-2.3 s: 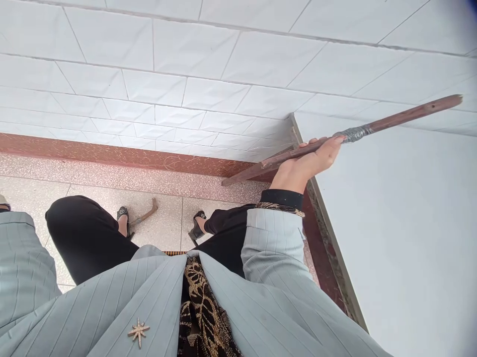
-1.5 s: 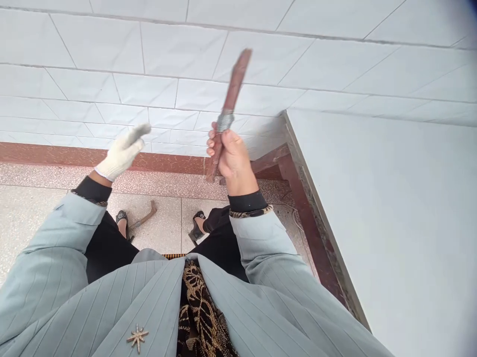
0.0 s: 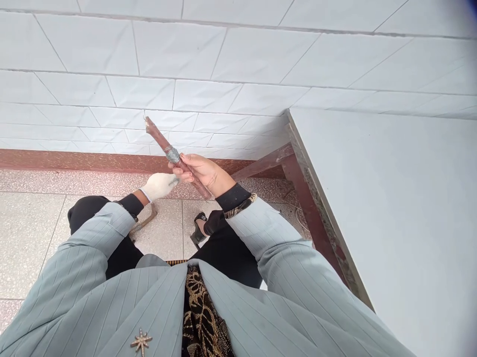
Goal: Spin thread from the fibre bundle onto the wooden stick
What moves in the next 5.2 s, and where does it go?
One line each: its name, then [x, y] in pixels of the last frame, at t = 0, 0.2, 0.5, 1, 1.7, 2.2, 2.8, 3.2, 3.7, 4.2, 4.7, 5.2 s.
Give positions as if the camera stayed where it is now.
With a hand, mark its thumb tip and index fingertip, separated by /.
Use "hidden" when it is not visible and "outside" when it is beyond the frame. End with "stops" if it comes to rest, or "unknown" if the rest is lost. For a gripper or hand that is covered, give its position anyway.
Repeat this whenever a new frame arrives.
wooden stick wound with grey thread: [175, 158] [183, 152] [191, 194] [188, 163] [188, 155] [190, 154] [192, 196] [190, 151] [207, 141] [201, 144] [201, 146] [196, 147]
left hand: [176, 182]/[176, 183] [176, 185]/[175, 188] [173, 182]/[174, 184] [175, 184]/[177, 188] [179, 185]/[180, 190] [173, 181]/[173, 186] [169, 185]/[168, 187] [175, 180]/[178, 184] [177, 192]/[185, 178] [179, 182]/[182, 182] [174, 176]/[181, 163] [172, 168]/[177, 168]
right hand: [174, 151]/[172, 167] [181, 150]/[182, 160] [194, 197]/[199, 197] [187, 167]/[190, 169] [189, 161]/[189, 166] [190, 161]/[190, 165] [197, 202]/[197, 202] [179, 153]/[186, 156] [190, 144]/[198, 149] [186, 148]/[192, 148] [186, 151]/[193, 151] [182, 150]/[189, 154]

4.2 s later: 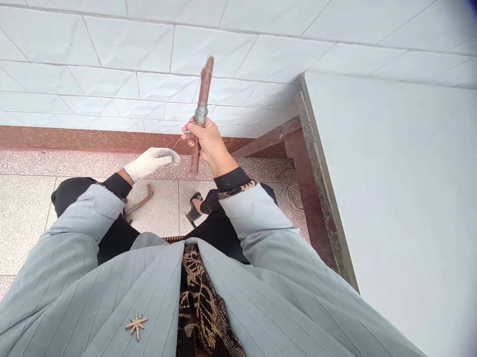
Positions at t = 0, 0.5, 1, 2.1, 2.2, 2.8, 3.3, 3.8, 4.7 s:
wooden stick wound with grey thread: [200, 116] [200, 120] [195, 119] [178, 140] [182, 134] [182, 131] [188, 126] stops
left hand: [176, 161]/[178, 161] [170, 153]/[177, 140] [168, 144]/[173, 144] [168, 152]/[176, 152] [168, 150]/[177, 148] [163, 158]/[166, 159] [147, 129]/[143, 149] [154, 147]/[156, 118] [140, 127]/[150, 119]
right hand: [183, 122]/[190, 121] [184, 125]/[191, 126] [178, 123]/[187, 128] [166, 149]/[168, 142] [168, 145]/[172, 138] [171, 146]/[175, 138] [171, 139]/[181, 132] stops

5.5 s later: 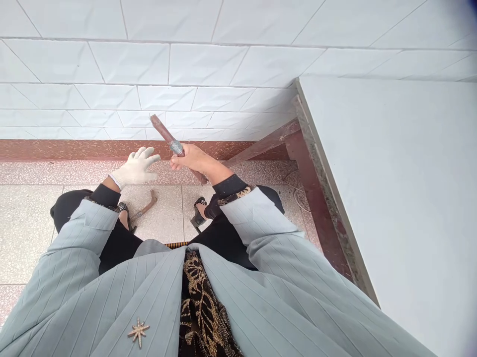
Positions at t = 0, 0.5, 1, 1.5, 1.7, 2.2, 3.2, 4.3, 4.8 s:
wooden stick wound with grey thread: [177, 149] [173, 151] [174, 147] [188, 192] [180, 171] [186, 160] [189, 145] [178, 148] [189, 130]
left hand: [156, 179]/[159, 159] [167, 166]/[170, 168] [162, 169]/[164, 173] [165, 174]/[167, 177] [165, 169]/[168, 173] [171, 181]/[169, 181] [174, 177]/[174, 182] [174, 166]/[175, 173] [169, 160]/[177, 166]
right hand: [170, 162]/[173, 155] [168, 164]/[170, 159] [174, 147]/[168, 150] [190, 195]/[194, 195] [181, 178]/[186, 181] [188, 166]/[190, 164] [191, 151]/[192, 153] [176, 153]/[175, 155] [186, 133]/[185, 140]

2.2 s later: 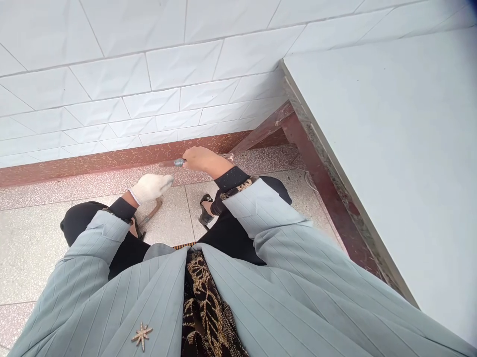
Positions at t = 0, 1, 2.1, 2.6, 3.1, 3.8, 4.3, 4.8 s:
wooden stick wound with grey thread: [182, 162] [183, 147] [169, 152] [177, 133] [182, 126] [180, 134] [174, 145] [171, 159]
left hand: [170, 184]/[168, 184] [171, 180]/[173, 185] [168, 170]/[172, 176] [163, 164]/[173, 169] [170, 169]/[174, 172] [172, 175]/[176, 177] [170, 174]/[174, 176] [167, 175]/[172, 178]
right hand: [184, 167]/[187, 165] [185, 152]/[187, 154] [167, 157]/[168, 159] [173, 136]/[175, 143] [177, 129]/[180, 136] [169, 144]/[177, 142] [164, 160]/[168, 154] [168, 168]/[175, 164]

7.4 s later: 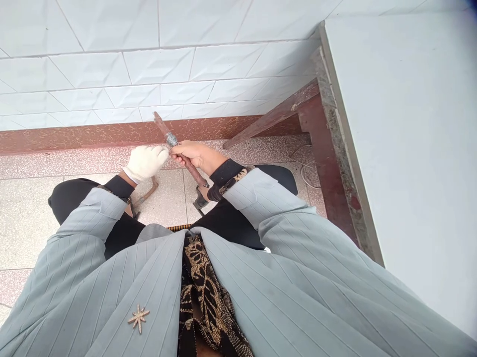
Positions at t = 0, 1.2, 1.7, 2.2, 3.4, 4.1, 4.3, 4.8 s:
wooden stick wound with grey thread: [175, 145] [183, 123] [189, 122] [183, 186] [180, 181] [187, 157] [186, 177] [187, 125]
left hand: [163, 155]/[163, 157] [157, 152]/[159, 154] [153, 153]/[151, 150] [161, 170]/[163, 168] [165, 165]/[166, 167] [168, 167]/[168, 167] [162, 160]/[164, 161] [172, 163]/[174, 167]
right hand: [171, 157]/[174, 154] [172, 136]/[175, 135] [184, 116]/[186, 128] [171, 172]/[179, 169] [189, 184]/[193, 183] [193, 159]/[192, 157] [195, 179]/[196, 180] [189, 136]/[192, 137]

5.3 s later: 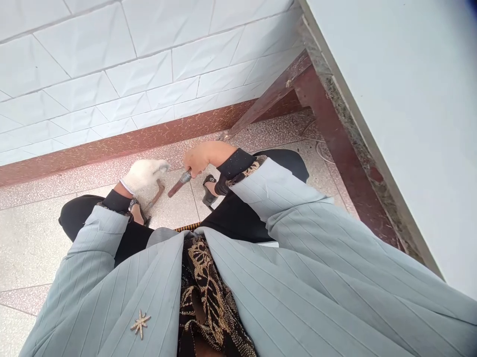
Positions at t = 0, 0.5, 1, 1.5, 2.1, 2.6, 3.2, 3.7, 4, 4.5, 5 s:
wooden stick wound with grey thread: [187, 176] [174, 127] [189, 155] [172, 133] [188, 174] [161, 116] [176, 92] [159, 139] [162, 139] stops
left hand: [164, 169]/[167, 170] [167, 165]/[170, 168] [164, 166]/[166, 168] [156, 158]/[162, 159] [160, 167]/[161, 170] [159, 155]/[165, 154] [164, 160]/[171, 159] [164, 158]/[167, 161] [166, 159]/[171, 163] [168, 160]/[172, 161] [157, 148]/[155, 154]
right hand: [197, 176]/[198, 176] [177, 135]/[179, 138] [194, 158]/[193, 157] [177, 144]/[176, 149] [196, 174]/[196, 175] [162, 124]/[160, 132] [167, 105]/[170, 112] [163, 150]/[166, 146] [163, 153]/[167, 149] [161, 151]/[161, 143] [153, 155]/[156, 146]

